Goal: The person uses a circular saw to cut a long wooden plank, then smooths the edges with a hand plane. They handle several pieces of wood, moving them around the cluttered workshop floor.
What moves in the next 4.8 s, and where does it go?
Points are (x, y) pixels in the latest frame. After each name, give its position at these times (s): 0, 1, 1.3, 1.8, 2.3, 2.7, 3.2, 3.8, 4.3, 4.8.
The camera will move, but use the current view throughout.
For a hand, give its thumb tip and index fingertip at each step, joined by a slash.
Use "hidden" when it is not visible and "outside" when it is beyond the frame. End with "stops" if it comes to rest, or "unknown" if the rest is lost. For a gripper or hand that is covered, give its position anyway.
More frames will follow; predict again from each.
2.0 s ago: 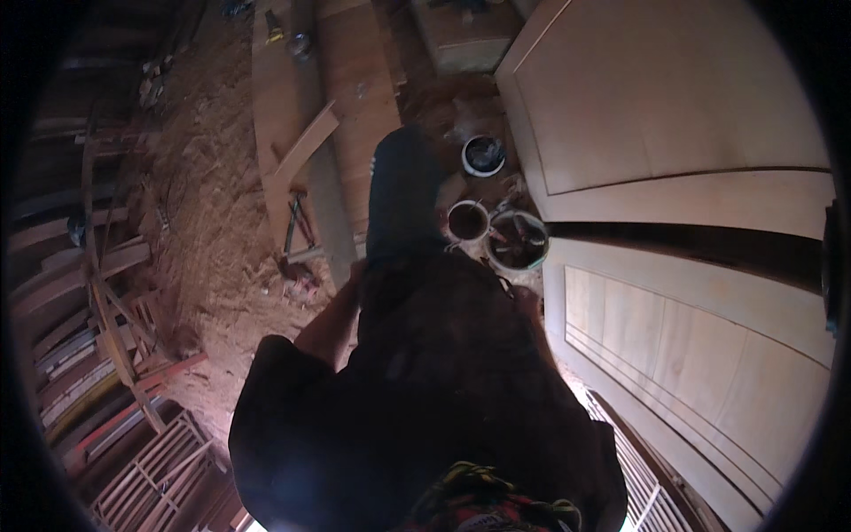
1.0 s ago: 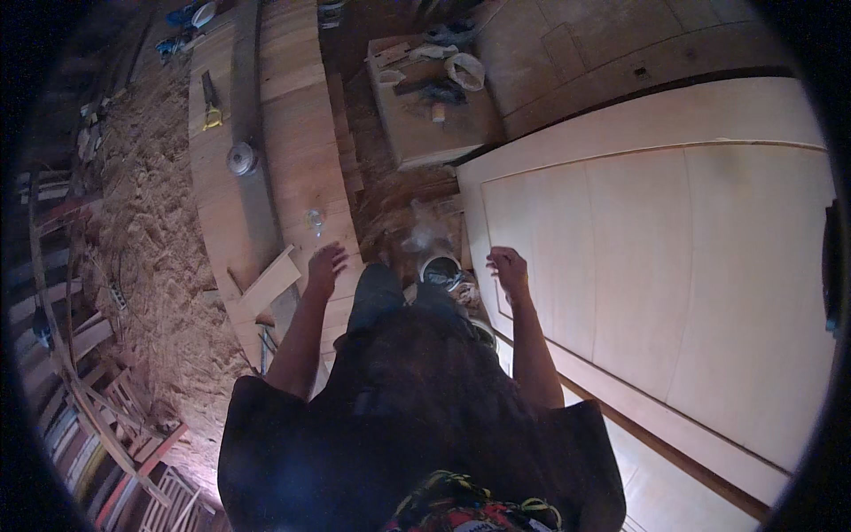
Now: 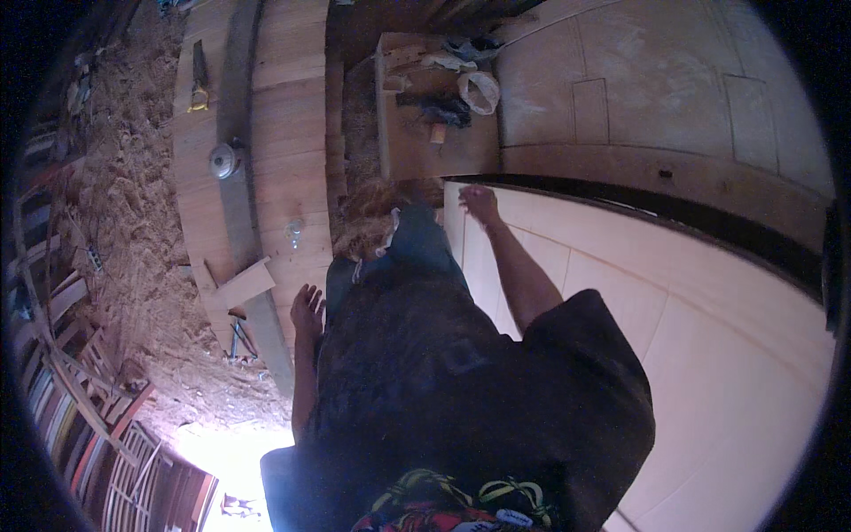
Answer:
left hand: (302, 290)/(306, 284) (362, 274)/(364, 278) (362, 267)/(363, 271) (365, 254)/(365, 258) (370, 250)/(371, 253) (371, 252)/(371, 254) (377, 248)/(375, 254) (378, 249)/(378, 252) (394, 247)/(391, 244) (378, 213)/(368, 207)
right hand: (461, 193)/(462, 192) (475, 110)/(480, 109) (476, 112)/(482, 112) (481, 100)/(482, 101) (486, 102)/(483, 104) (488, 97)/(487, 97) (487, 95)/(486, 96) (487, 95)/(486, 95) (469, 107)/(467, 110) (375, 204)/(373, 208)

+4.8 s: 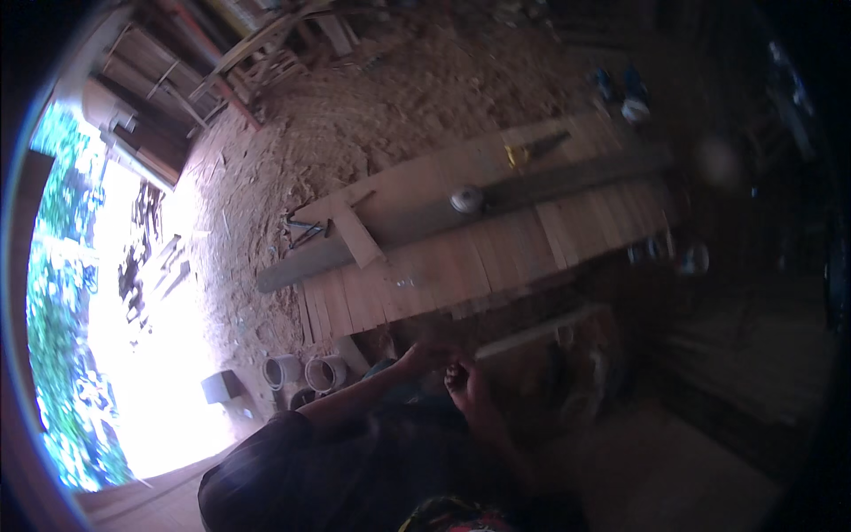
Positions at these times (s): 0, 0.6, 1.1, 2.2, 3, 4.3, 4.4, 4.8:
hammer: (306, 235) (306, 235) (306, 235) (306, 235) (306, 235) (306, 235) (306, 235) (325, 244)
left hand: (451, 361)/(453, 349) (355, 324)/(362, 325) (307, 382)/(314, 382) (311, 408)/(316, 406) (238, 362)/(243, 365) (175, 291)/(180, 295) (178, 277)/(182, 281) (174, 279)/(178, 281)
right hand: (457, 355)/(453, 354) (358, 327)/(355, 327) (351, 312)/(357, 315) (401, 273)/(400, 275) (311, 301)/(314, 305) (296, 268)/(297, 271) (304, 261)/(304, 267) (338, 244)/(342, 249)

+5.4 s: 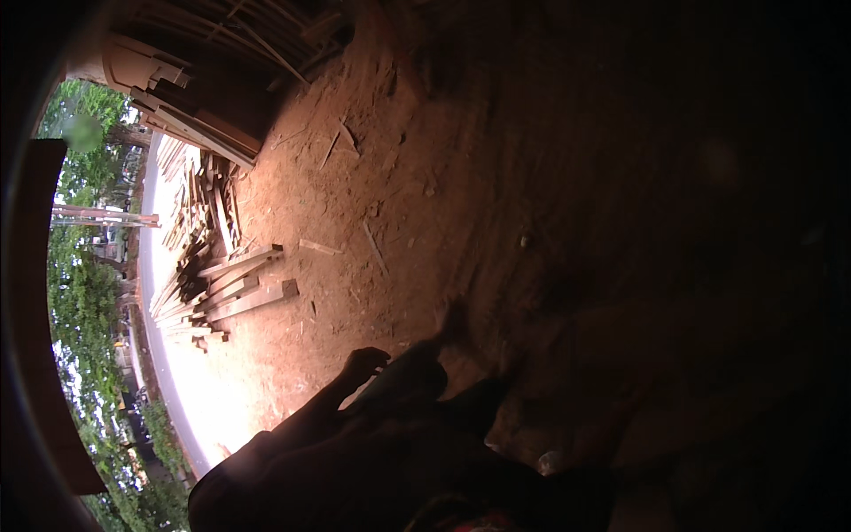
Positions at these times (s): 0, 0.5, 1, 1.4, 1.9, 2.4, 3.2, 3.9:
hammer: hidden hidden (563, 210) (603, 53) (623, 25) outside outside outside
left hand: (381, 357)/(388, 357) (359, 252)/(367, 253) (404, 208)/(407, 207) (396, 54)/(401, 62) outside outside outside outside
right hand: (622, 355)/(617, 356) (600, 320)/(591, 325) (582, 193)/(573, 206) (592, 54)/(591, 60) (614, 35)/(614, 44) outside outside outside

